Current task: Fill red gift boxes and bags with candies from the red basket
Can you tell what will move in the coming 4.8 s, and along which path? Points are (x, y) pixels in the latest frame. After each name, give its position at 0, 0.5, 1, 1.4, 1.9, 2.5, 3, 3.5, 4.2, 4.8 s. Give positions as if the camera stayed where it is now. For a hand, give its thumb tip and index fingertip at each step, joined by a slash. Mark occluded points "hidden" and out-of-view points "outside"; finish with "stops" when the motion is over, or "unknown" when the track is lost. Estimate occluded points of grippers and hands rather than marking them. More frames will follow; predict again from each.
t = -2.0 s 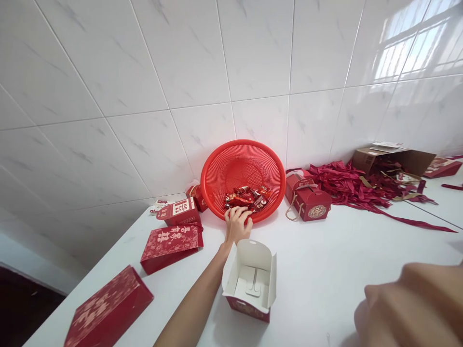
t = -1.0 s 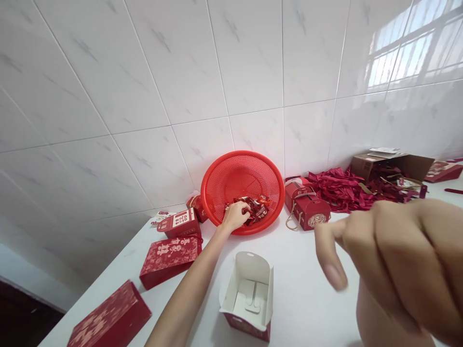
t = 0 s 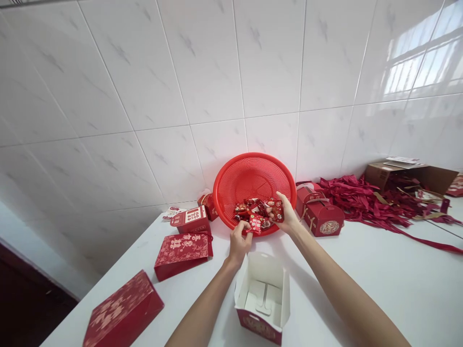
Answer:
handful of red wrapped candies: (275, 209) (275, 213) (268, 215) (266, 215) (265, 217) (262, 216) (279, 207) (278, 210) (273, 209) (275, 207)
left hand: (249, 231)/(249, 231) (257, 220)/(257, 217) (265, 223)/(264, 232) (259, 225)/(261, 228) (263, 228)/(258, 227) (265, 227)/(255, 218) (260, 232)/(264, 226) (263, 229)/(267, 226) (256, 213)/(257, 221) (248, 228)/(255, 213)
right hand: (275, 191)/(271, 204) (275, 200)/(267, 203) (260, 209)/(265, 210) (258, 206)/(264, 210) (268, 216)/(263, 209) (260, 216)/(262, 213) (273, 198)/(277, 198) (272, 200)/(274, 200) (264, 218)/(266, 208) (273, 213)/(274, 209)

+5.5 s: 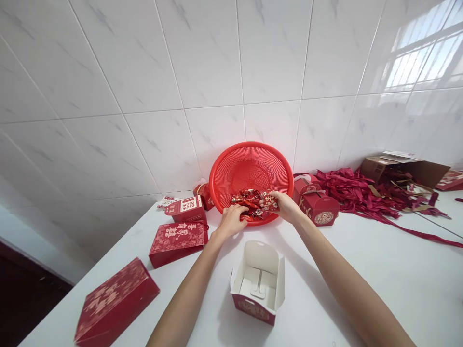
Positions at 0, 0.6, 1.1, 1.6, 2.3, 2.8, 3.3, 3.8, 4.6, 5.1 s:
handful of red wrapped candies: (269, 202) (268, 205) (267, 205) (266, 204) (264, 199) (263, 199) (269, 192) (274, 188) (260, 220) (259, 262)
orange-red wrapped candy: hidden hidden hidden hidden (248, 198) (250, 196) (254, 191) (255, 193) (260, 284) hidden
left hand: (242, 219)/(249, 210) (247, 220)/(251, 207) (249, 222)/(253, 210) (250, 216)/(255, 212) (248, 195)/(245, 191) (254, 193)/(248, 187) (256, 196)/(253, 188) (259, 198)/(256, 190) (250, 249)/(248, 247) (241, 234)/(244, 234)
right hand: (267, 194)/(265, 195) (265, 196)/(263, 196) (265, 197)/(263, 198) (263, 203)/(262, 200) (253, 204)/(256, 198) (254, 196)/(253, 196) (257, 193)/(258, 191) (258, 196)/(264, 186) (248, 234)/(246, 233) (254, 219)/(251, 218)

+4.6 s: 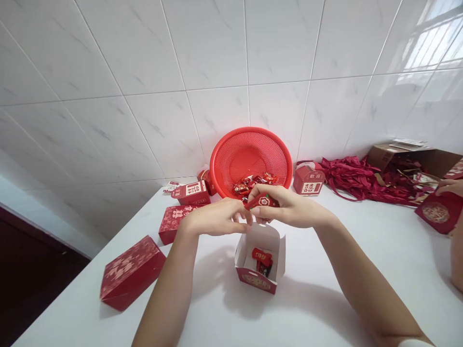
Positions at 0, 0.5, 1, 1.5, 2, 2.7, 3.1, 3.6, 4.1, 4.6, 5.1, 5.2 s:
red gift box with white interior: (260, 262) (260, 262) (260, 262) (260, 262) (264, 238) (264, 229) (262, 228) (264, 232) (282, 225) (318, 194) stops
handful of red wrapped candies: (263, 201) (261, 240) (261, 240) (261, 240) (261, 240) (261, 240) hidden hidden hidden hidden hidden hidden
left hand: (254, 228)/(251, 226) (244, 216)/(248, 215) (239, 196)/(245, 199) (258, 201)/(258, 204) (246, 223)/(266, 202) (263, 218)/(264, 198) (264, 211)/(265, 195) (260, 227)/(259, 221) (264, 219)/(266, 213) (261, 222)/(263, 211) (262, 227)/(264, 217) (262, 229)/(265, 218)
right hand: (252, 213)/(250, 212) (258, 200)/(255, 200) (266, 191)/(265, 194) (270, 224)/(265, 222) (285, 235)/(267, 223) (279, 224)/(271, 213) (269, 228)/(269, 217) (265, 230)/(267, 214) (270, 219)/(275, 205) (308, 186)/(325, 177) stops

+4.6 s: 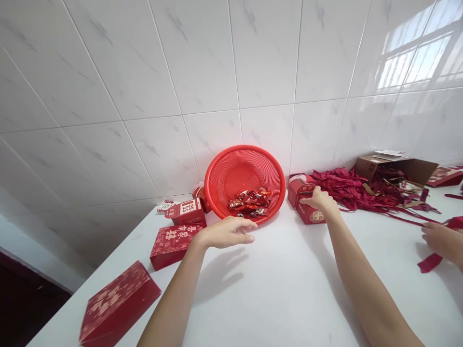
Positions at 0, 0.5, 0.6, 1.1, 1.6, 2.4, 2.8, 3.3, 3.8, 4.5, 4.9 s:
red gift box with white interior: (311, 207) (312, 208) (313, 208) (327, 211) (322, 207) stops
red plastic basket: (245, 185) (245, 185) (245, 185) (245, 185) (245, 185) (245, 185) (245, 185) (249, 186) (250, 206) stops
red floral gift bag: (119, 305) (119, 305) (119, 305) (119, 305) (119, 305) (119, 305) (119, 305) (159, 320) (156, 322) (209, 292) (258, 297)
left hand: (256, 239)/(258, 228) (258, 245)/(260, 234) (258, 247)/(260, 235) (256, 249)/(260, 237) (256, 249)/(259, 237) (242, 243)/(247, 229) (158, 249)/(147, 238) (183, 288)/(178, 281) (182, 285)/(175, 279) (196, 262)/(223, 258) (229, 265)/(234, 247)
right hand: (301, 199)/(317, 189) (300, 196)/(313, 187) (300, 197)/(314, 189) (314, 192)/(324, 191) (310, 199)/(326, 189) (307, 190)/(323, 182) (294, 183)/(298, 174) (273, 190)/(286, 183) (277, 207)/(279, 205) (249, 237)/(243, 238) (246, 245)/(262, 250)

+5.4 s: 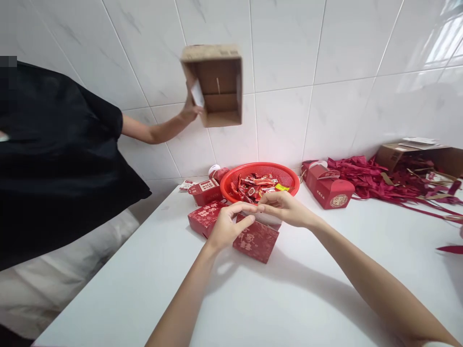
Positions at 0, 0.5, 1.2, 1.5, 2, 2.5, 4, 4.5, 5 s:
red LOVE snack packet: (279, 189) (279, 188) (260, 174) (264, 175) (271, 171) (273, 170) stops
left hand: (255, 216)/(258, 213) (249, 208)/(252, 207) (259, 175)/(259, 171) (262, 182)/(262, 172) (271, 193)/(268, 191) (269, 191)/(266, 191) (246, 184)/(254, 178) (248, 189)/(257, 184) (254, 193)/(255, 192)
right hand: (256, 207)/(261, 214) (277, 192)/(279, 185) (268, 179)/(261, 170) (265, 175)/(264, 174) (274, 163)/(274, 166) (280, 161)/(275, 166) (278, 164)/(278, 165) stops

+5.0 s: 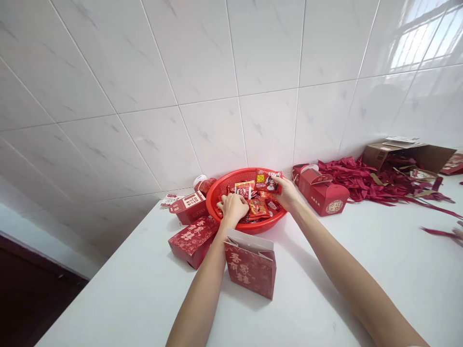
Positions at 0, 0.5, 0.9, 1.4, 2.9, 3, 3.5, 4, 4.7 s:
red LOVE snack packet: (268, 181) (264, 183) (264, 185) (264, 182) (262, 184) (263, 184) (278, 177) stops
red candy packet with round white emblem: hidden (253, 194) (254, 194) (256, 191) (252, 194) (253, 194) (261, 179) stops
left hand: (246, 206)/(247, 205) (252, 191)/(249, 188) (253, 188)/(249, 186) (253, 196)/(253, 190) (251, 195)/(250, 189) (250, 194)/(249, 187) (257, 210)/(266, 212) (254, 214)/(260, 205) (248, 204)/(255, 202)
right hand: (268, 175)/(270, 176) (283, 180)/(281, 180) (369, 193)/(356, 191) (260, 187)/(262, 181) (257, 187)/(258, 182) (257, 189)/(258, 182) (268, 177)/(275, 175) stops

